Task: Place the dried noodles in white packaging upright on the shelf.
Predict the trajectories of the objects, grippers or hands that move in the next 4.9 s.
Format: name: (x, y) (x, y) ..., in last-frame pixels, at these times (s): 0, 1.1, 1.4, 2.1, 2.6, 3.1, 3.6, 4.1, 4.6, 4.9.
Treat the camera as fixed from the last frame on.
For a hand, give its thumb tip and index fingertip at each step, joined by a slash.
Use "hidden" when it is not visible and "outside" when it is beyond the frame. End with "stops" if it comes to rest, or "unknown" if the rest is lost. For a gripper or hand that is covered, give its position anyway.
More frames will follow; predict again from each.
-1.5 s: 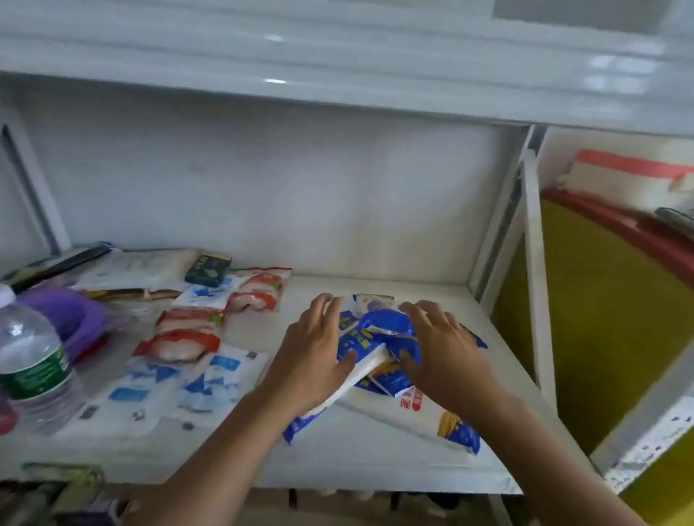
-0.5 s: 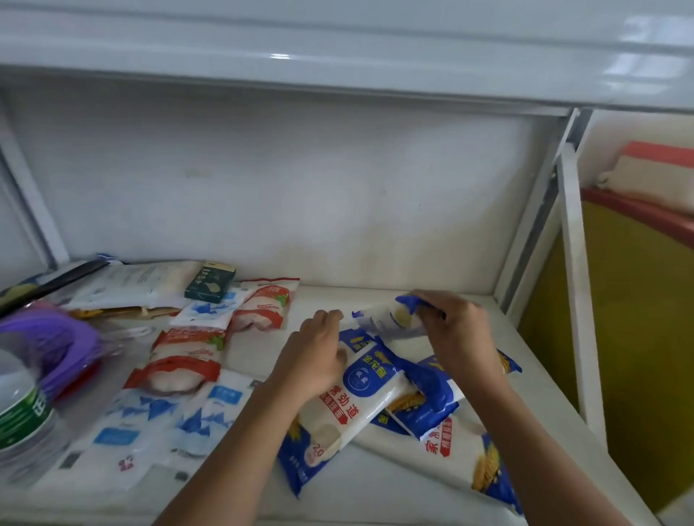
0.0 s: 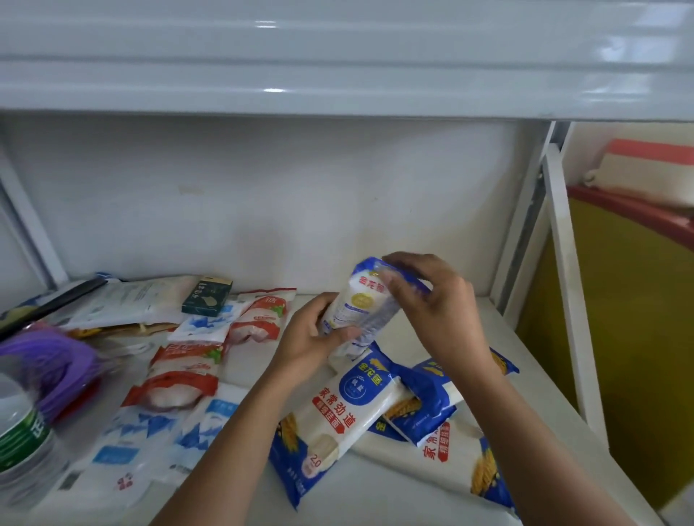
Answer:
blue and white dried noodle packet: (363, 307) (311, 266) (309, 263) stops
blue and white dried noodle packet: (336, 418) (336, 418) (336, 418) (340, 419) (339, 401) (312, 376) (335, 345) (318, 329) (338, 246) (330, 261)
left hand: (360, 327)/(351, 303) (290, 306)/(274, 287) (290, 312)/(275, 283) (359, 427)/(341, 381) (357, 401)/(348, 374) (316, 339)/(304, 356) (330, 310)/(340, 314) (330, 325)/(325, 311) (315, 316)/(306, 290) (328, 312)/(317, 296)
right hand: (387, 274)/(388, 253) (311, 281)/(317, 277) (307, 275)/(316, 275) (369, 356)/(366, 356) (383, 329)/(381, 330) (367, 338)/(372, 360) (344, 316)/(352, 309) (339, 334)/(342, 331) (358, 261)/(360, 257) (349, 273)/(353, 273)

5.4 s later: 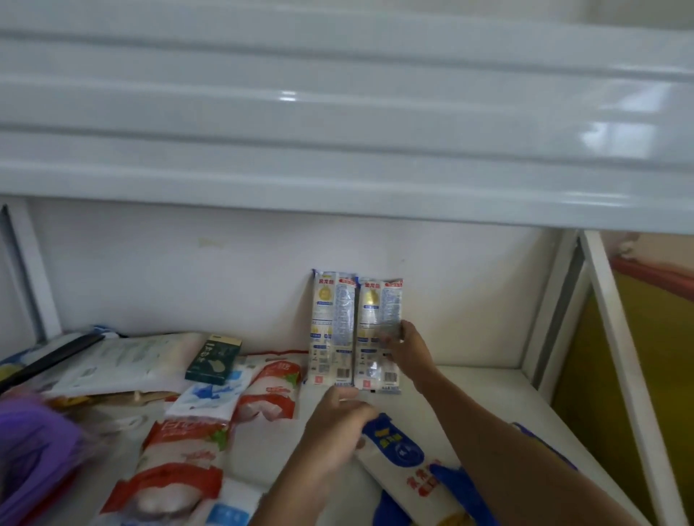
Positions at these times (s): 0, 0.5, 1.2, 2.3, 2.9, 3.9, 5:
blue and white dried noodle packet: (378, 334) (401, 342) stops
blue and white dried noodle packet: (461, 483) (461, 483) (477, 453) (415, 423) (403, 435) (419, 416) (418, 333)
left hand: (372, 407)/(364, 395) (402, 449)/(398, 434) (415, 446)/(413, 429) (418, 422)/(395, 395) (365, 348)/(367, 346) (347, 355)/(340, 346) (372, 398)/(355, 364)
right hand: (382, 335)/(385, 331) (480, 453)/(448, 426) (475, 464)/(463, 429) (414, 439)/(410, 407) (405, 447)/(400, 418) (416, 421)/(413, 410) (410, 352)/(428, 344)

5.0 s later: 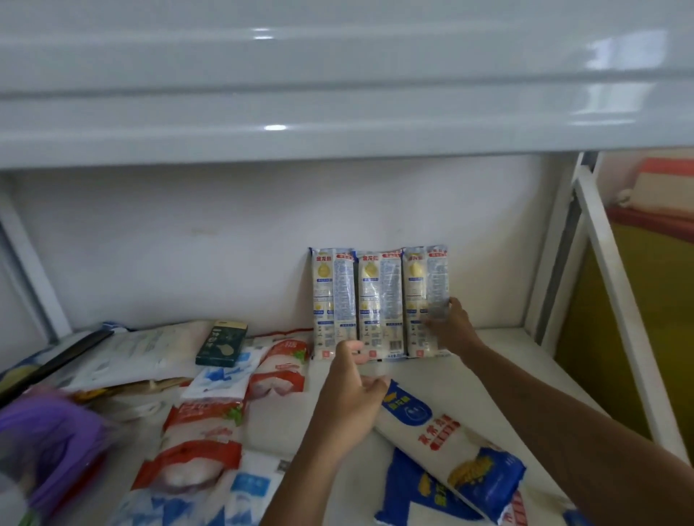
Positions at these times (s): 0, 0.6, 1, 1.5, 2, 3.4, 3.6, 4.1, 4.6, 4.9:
blue and white dried noodle packet: (442, 442) (442, 442) (448, 444) (445, 440) (442, 413) (410, 383) (410, 384) (408, 383) (416, 365) (488, 320)
left hand: (384, 368)/(365, 336) (371, 404)/(369, 370) (375, 428)/(380, 426) (373, 436)/(380, 427) (370, 437)/(373, 429) (391, 363)/(385, 352) (391, 364)/(383, 352) (392, 364)/(386, 352) (385, 363)/(376, 344) (372, 357)/(362, 339)
right hand: (420, 322)/(437, 312) (418, 469)/(429, 413) (407, 445)/(406, 402) (403, 422)/(404, 393) (428, 389)/(422, 387) (415, 358)/(411, 353) (414, 361)/(412, 355) (410, 360)/(404, 348) (408, 377)/(407, 364) (477, 332)/(480, 322)

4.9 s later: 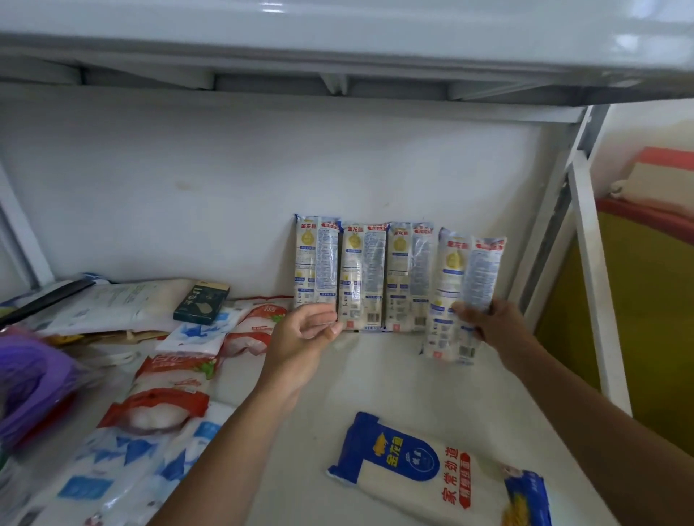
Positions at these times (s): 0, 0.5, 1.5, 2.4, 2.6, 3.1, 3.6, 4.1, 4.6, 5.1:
blue and white dried noodle packet: (462, 297) (463, 281) (456, 279) stops
blue and white dried noodle packet: (439, 475) (439, 475) (439, 475) (437, 473) (440, 459) (444, 424) (410, 408) (417, 413) (441, 388) (513, 314)
left hand: (341, 323)/(334, 304) (348, 326)/(341, 309) (377, 369)/(362, 350) (371, 418)/(359, 396) (376, 424)/(364, 400) (371, 439)/(361, 450) (406, 423)/(385, 391) (413, 408)/(407, 387) (440, 371)/(427, 360) (401, 335)/(382, 292)
right hand: (452, 309)/(457, 301) (456, 287)/(458, 282) (417, 391)/(420, 351) (417, 502)/(398, 432) (417, 459)/(411, 431) (436, 419)/(425, 404) (436, 394)/(414, 374) (417, 435)/(424, 399) (436, 410)/(440, 394) (508, 326)/(513, 318)

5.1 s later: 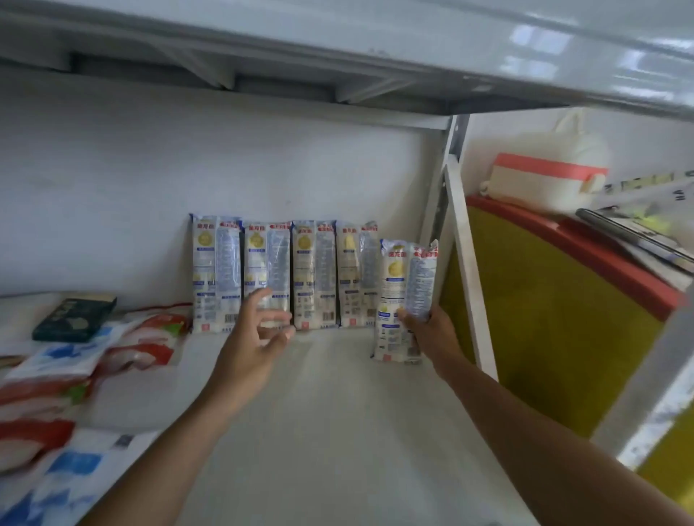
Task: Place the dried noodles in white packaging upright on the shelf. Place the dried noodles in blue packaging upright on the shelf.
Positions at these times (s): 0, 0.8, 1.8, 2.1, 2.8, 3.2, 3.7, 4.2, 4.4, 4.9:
blue and white dried noodle packet: (217, 273) (217, 273) (217, 273) (217, 273) (217, 276) (211, 280) (221, 319) (258, 356) (234, 362) (244, 372)
blue and white dried noodle packet: (404, 302) (399, 270) stops
left hand: (292, 329)/(273, 289) (294, 349)/(277, 299) (215, 354)/(176, 298) (171, 349)/(134, 293) (147, 352)/(117, 299) (148, 349)/(123, 298) (164, 366)/(156, 316) (258, 334)/(246, 310) (259, 319)/(249, 303) (234, 305)/(249, 303)
right hand: (399, 312)/(405, 305) (396, 272)/(396, 276) (283, 294)/(310, 254) (224, 287)/(235, 263) (211, 290)/(227, 280) (202, 294)/(218, 283) (216, 333)/(233, 319) (250, 367)/(250, 329) (225, 396)/(234, 317) (264, 310)/(265, 293)

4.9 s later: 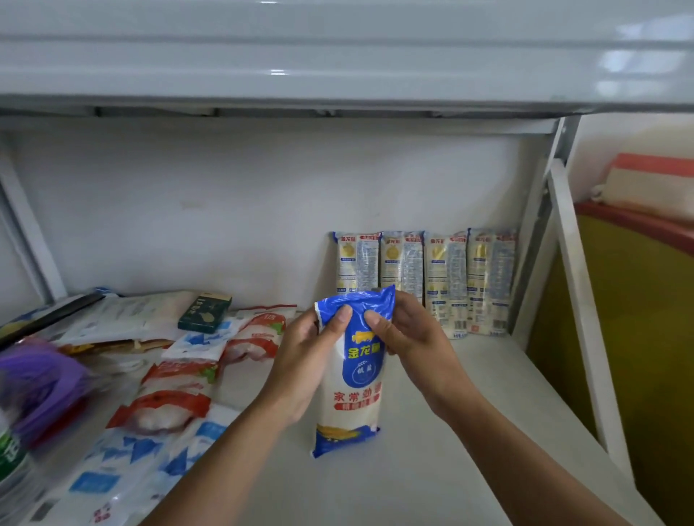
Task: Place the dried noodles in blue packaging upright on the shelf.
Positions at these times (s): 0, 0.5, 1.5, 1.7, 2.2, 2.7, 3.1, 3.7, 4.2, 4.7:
left hand: (346, 309)/(355, 309) (330, 293)/(336, 310) (333, 303)/(337, 288) (330, 302)/(332, 291) (328, 298)/(328, 298) (324, 294)/(326, 293) (320, 296)/(322, 304) (339, 320)/(340, 317) (326, 308)/(327, 300) (322, 300)/(322, 289)
right hand: (371, 316)/(370, 300) (379, 303)/(376, 298) (385, 299)/(375, 290) (380, 304)/(375, 289) (383, 300)/(378, 299) (388, 295)/(384, 306) (391, 294)/(389, 308) (390, 308)/(382, 318) (393, 301)/(381, 304) (397, 295)/(386, 291)

